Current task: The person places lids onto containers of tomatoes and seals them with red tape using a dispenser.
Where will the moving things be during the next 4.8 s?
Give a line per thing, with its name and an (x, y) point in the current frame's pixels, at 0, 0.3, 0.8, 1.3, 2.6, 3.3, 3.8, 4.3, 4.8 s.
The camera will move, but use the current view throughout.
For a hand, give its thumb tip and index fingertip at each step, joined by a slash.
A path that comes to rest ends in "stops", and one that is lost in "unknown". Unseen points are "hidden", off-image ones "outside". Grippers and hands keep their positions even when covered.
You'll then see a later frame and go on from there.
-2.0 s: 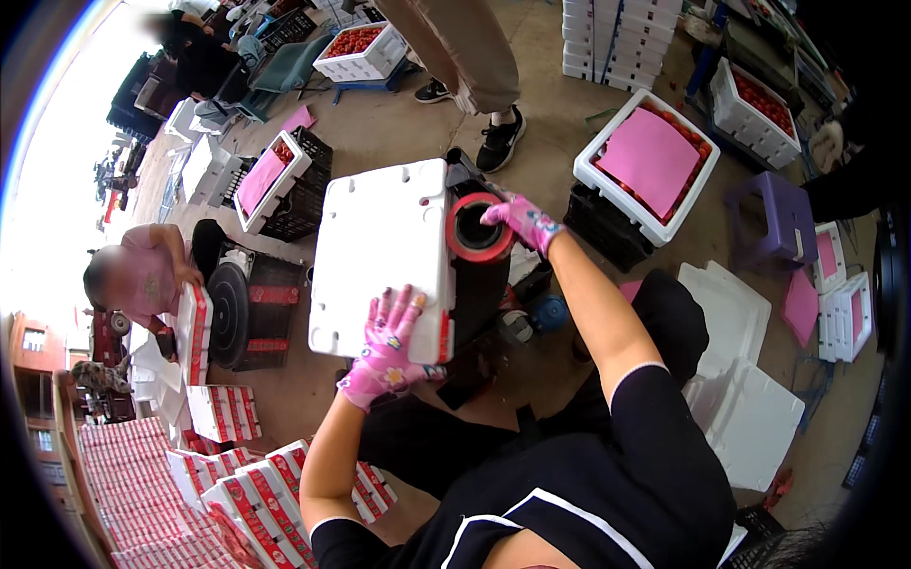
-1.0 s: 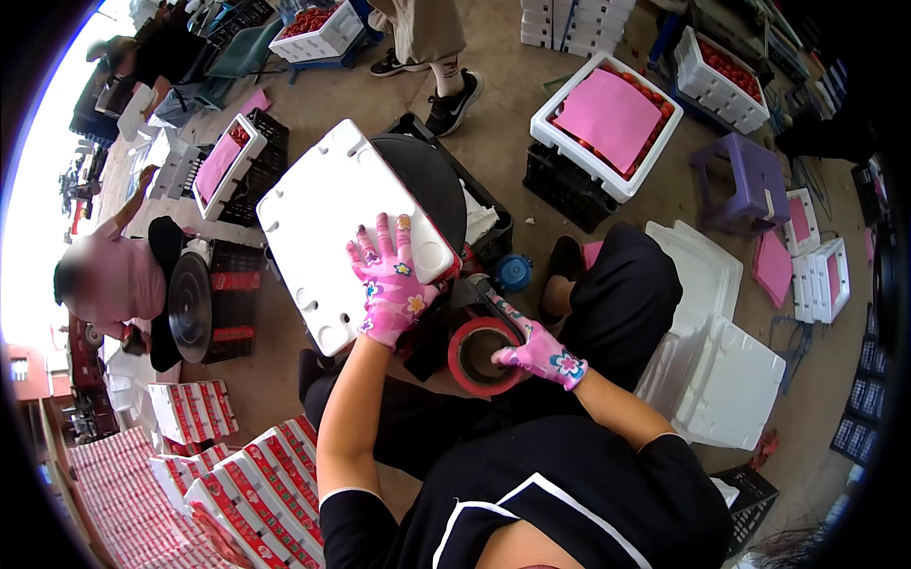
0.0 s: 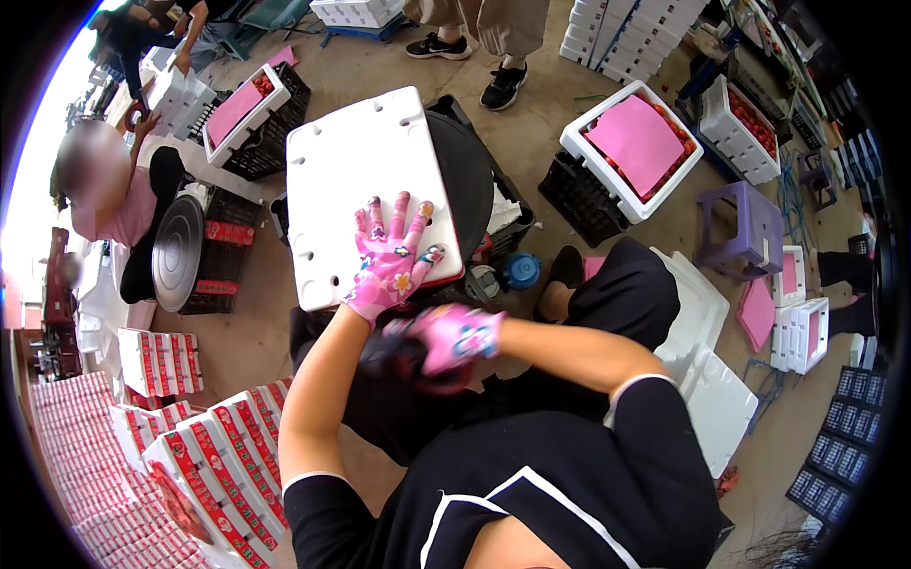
red tape dispenser: (424, 361) (606, 380) (706, 393) hidden hidden hidden hidden (713, 394) (713, 394)
lidded white foam box with red tape: (370, 199) (397, 203) (367, 187) (354, 221) (234, 412) (212, 531) (190, 540) hidden hidden
orange-red rubber gloves: (174, 501) (174, 501) (174, 501) (174, 501) (192, 522) outside (232, 472) (408, 162) (639, 304)
round black turntable: (453, 185) (438, 174) stops
left hand: (434, 253)/(426, 205) (435, 295)/(434, 230) (394, 299)/(404, 243) (313, 248)/(321, 234) (199, 508)/(182, 523) outside/(277, 567) (261, 491)/(251, 484) (433, 202)/(424, 163) (578, 150)/(567, 117)
right hand: (438, 369)/(403, 329) (617, 383)/(603, 319) (717, 359)/(736, 346) (441, 188)/(435, 183) (274, 333)/(268, 334) (209, 543)/(228, 531) (325, 447)/(321, 422) (641, 210)/(629, 201) (662, 245)/(680, 241)

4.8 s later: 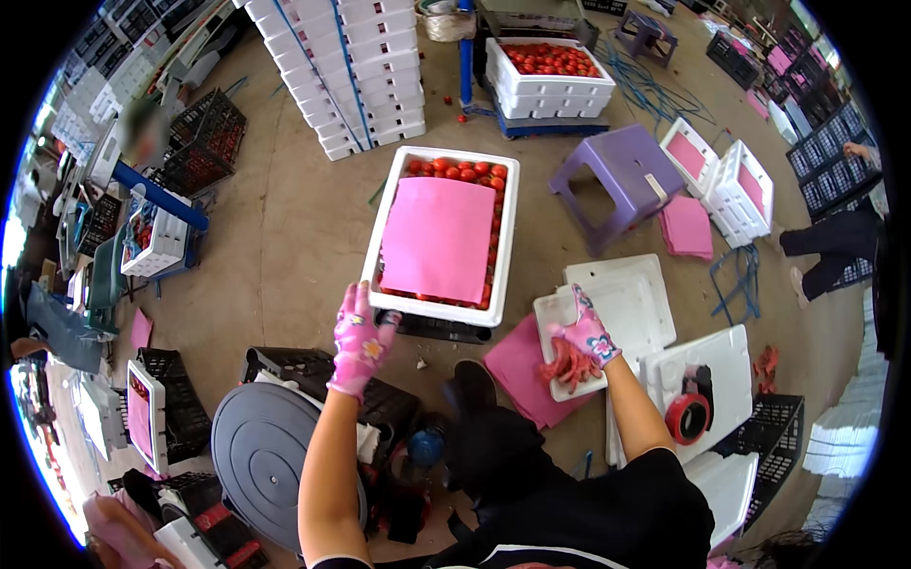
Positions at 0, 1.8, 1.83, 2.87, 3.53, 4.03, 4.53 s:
orange-red rubber gloves: (571, 363) (589, 349) stops
white foam lid: (595, 327) (595, 327) (595, 327) (600, 316) (636, 290) (268, 492) (276, 487)
left hand: (395, 316)/(365, 284) (287, 558)/(275, 547) (285, 559)/(272, 548) (276, 550)/(258, 529) (293, 540)/(283, 521) (301, 547)/(257, 529) (281, 541)/(256, 518)
right hand: (551, 322)/(572, 289) (489, 322)/(517, 299) (502, 323)/(535, 304) (542, 359)/(556, 339) (634, 356)/(640, 347) (390, 539)/(379, 499) (352, 480)/(343, 446)

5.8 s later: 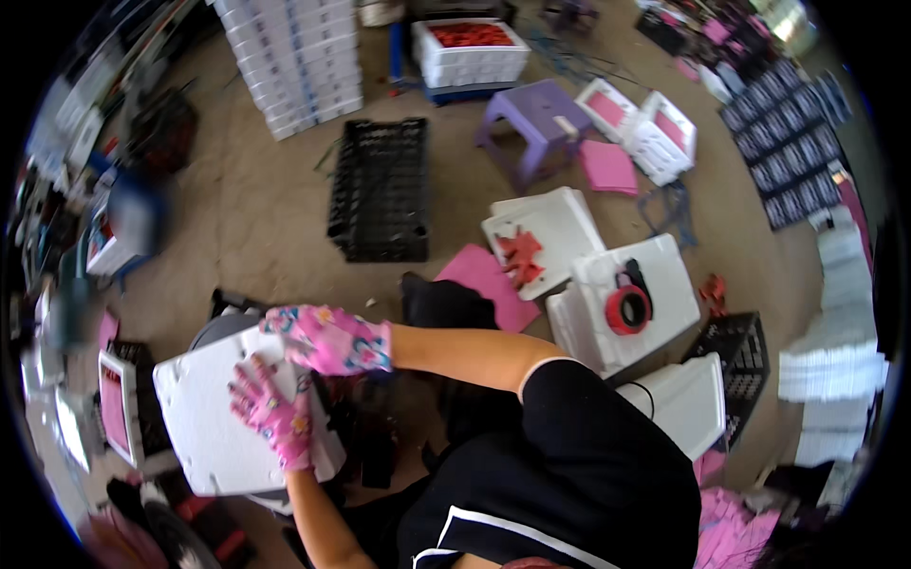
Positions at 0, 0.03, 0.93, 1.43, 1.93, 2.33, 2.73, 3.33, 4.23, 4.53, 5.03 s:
red tape dispenser: (628, 304) (628, 304) (565, 246) (295, 251) (279, 234) (303, 243) (311, 253) (307, 267) (296, 273) (312, 280) (322, 298)
white foam lid: (242, 413) (246, 407) (243, 389) stops
left hand: (306, 376)/(259, 347) (301, 381)/(254, 354) (267, 322)/(231, 308) (240, 290)/(240, 278) (244, 300)/(213, 271) (285, 298)/(257, 269) (291, 312)/(261, 285) (249, 300)/(237, 281) (271, 322)/(233, 295) (266, 326)/(237, 298) (266, 313)/(263, 311)
right hand: (309, 315)/(297, 300) (334, 312)/(316, 293) (584, 235)/(570, 208) (298, 243)/(261, 224) (272, 231)/(245, 234) (295, 242)/(264, 243) (304, 249)/(271, 249) (304, 260)/(273, 266) (284, 263)/(265, 280) (305, 268)/(283, 277) (323, 285)/(288, 280)

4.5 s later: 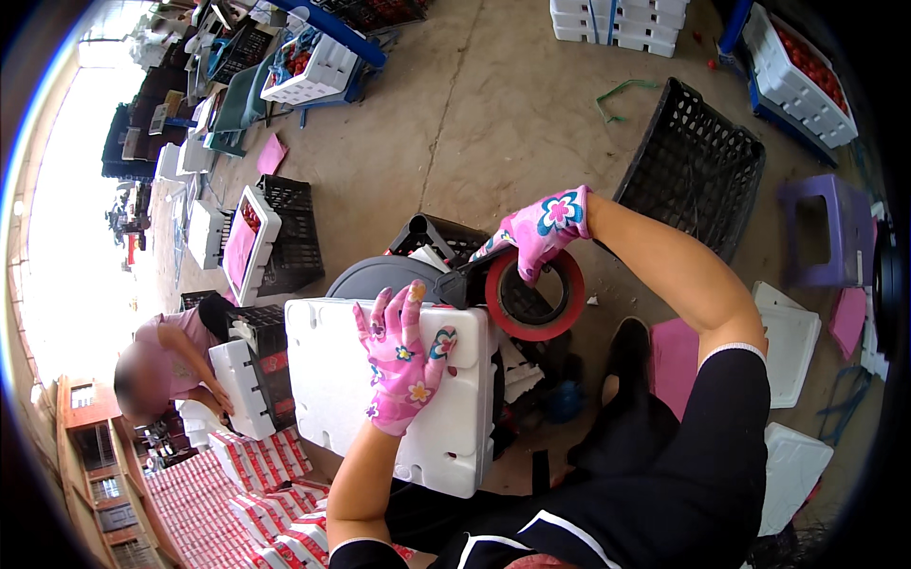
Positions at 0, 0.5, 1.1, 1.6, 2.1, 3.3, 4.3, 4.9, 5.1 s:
red tape dispenser: (528, 292) (531, 324) (550, 348) (534, 348) (535, 334) (529, 346) (490, 322) (540, 487) (513, 469)
white foam box of tomatoes with pink sheet: (391, 391) (389, 396) (393, 395) (391, 396) (394, 392) (393, 368) (377, 363) (377, 369) (372, 370)
white foam lid: (387, 388) (387, 394) (390, 394) (390, 395) (392, 391) (390, 369) (373, 365) (374, 370) (369, 371)
round black turntable: (382, 277) (383, 284) (413, 275) (396, 273) (391, 271) hidden (479, 385) (459, 317) (456, 317)
left hand: (446, 338)/(417, 287) (452, 325)/(449, 316) (469, 401)/(459, 332) (467, 380)/(436, 306) (456, 369)/(453, 305) (467, 451)/(450, 398) (439, 476)/(397, 418) (476, 408)/(422, 363) (470, 401)/(415, 355)
right hand: (528, 284)/(491, 267) (543, 321)/(496, 276) (562, 350)/(513, 304) (551, 351)/(515, 287) (552, 341)/(518, 279) (539, 346)/(519, 279) (499, 322)/(494, 274) (551, 495)/(544, 428) (524, 473)/(518, 410)

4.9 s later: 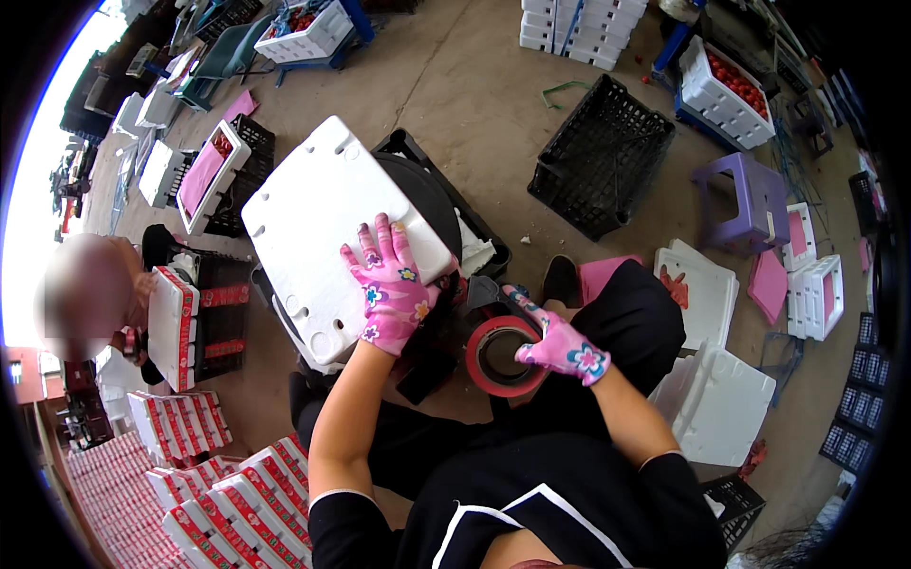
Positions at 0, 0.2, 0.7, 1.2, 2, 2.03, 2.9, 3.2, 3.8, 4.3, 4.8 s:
red tape dispenser: (504, 350) (473, 339) (446, 196) (462, 344) (456, 294) (461, 305) (461, 344) (454, 390) (581, 407) (721, 396) (726, 429)
white foam box of tomatoes with pink sheet: (346, 240) (341, 240) (334, 246) (336, 255) (339, 247) (337, 249) (347, 258) (345, 259) (348, 255) stops
white foam lid: (344, 238) (340, 237) (331, 243) (335, 252) (337, 244) (335, 247) (345, 256) (342, 258) (344, 253) (339, 248) (349, 246)
round black turntable: (424, 206) (421, 206) (430, 279) (422, 219) (427, 210) (426, 209) (413, 200) (411, 204) (356, 253) stops
left hand: (435, 284)/(396, 222) (430, 277)/(391, 216) (406, 313)/(397, 239) (413, 282)/(389, 213) (400, 342)/(375, 279) (403, 339)/(375, 276) (409, 328)/(389, 272) (406, 321)/(388, 269) (450, 294)/(403, 251) (374, 299)/(337, 266) (300, 308)/(298, 297)
right hand: (517, 354)/(503, 287) (485, 342)/(477, 276) (455, 191)/(443, 151) (475, 349)/(468, 286) (470, 294)/(456, 238) (474, 307)/(463, 248) (474, 352)/(494, 291) (463, 404)/(480, 338) (599, 417)/(574, 340) (721, 405)/(731, 397) (415, 245)/(436, 195)

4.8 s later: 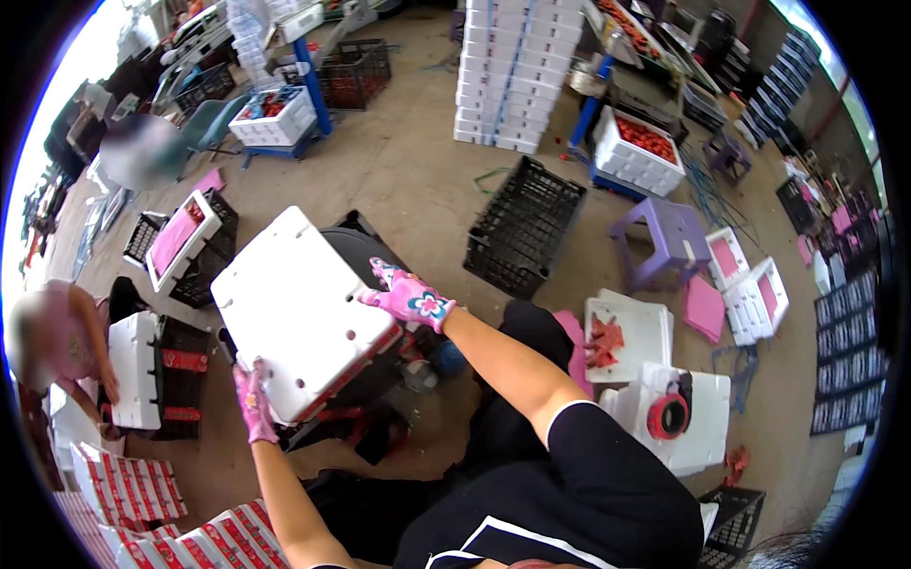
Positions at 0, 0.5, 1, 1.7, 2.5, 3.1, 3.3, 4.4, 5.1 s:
white foam box of tomatoes with pink sheet: (306, 316) (305, 319) (124, 503) hidden hidden hidden hidden hidden hidden
white foam lid: (303, 310) (295, 318) (120, 509) hidden hidden hidden hidden hidden hidden
white foam box of tomatoes with pink sheet: (182, 239) (182, 239) (182, 239) (182, 239) (182, 239) (182, 239) (183, 240) (194, 250) (280, 322)
left hand: (258, 360)/(255, 355) (262, 381)/(257, 363) unknown
right hand: (362, 296)/(378, 261) (373, 291)/(369, 295) (109, 446)/(109, 441) unknown

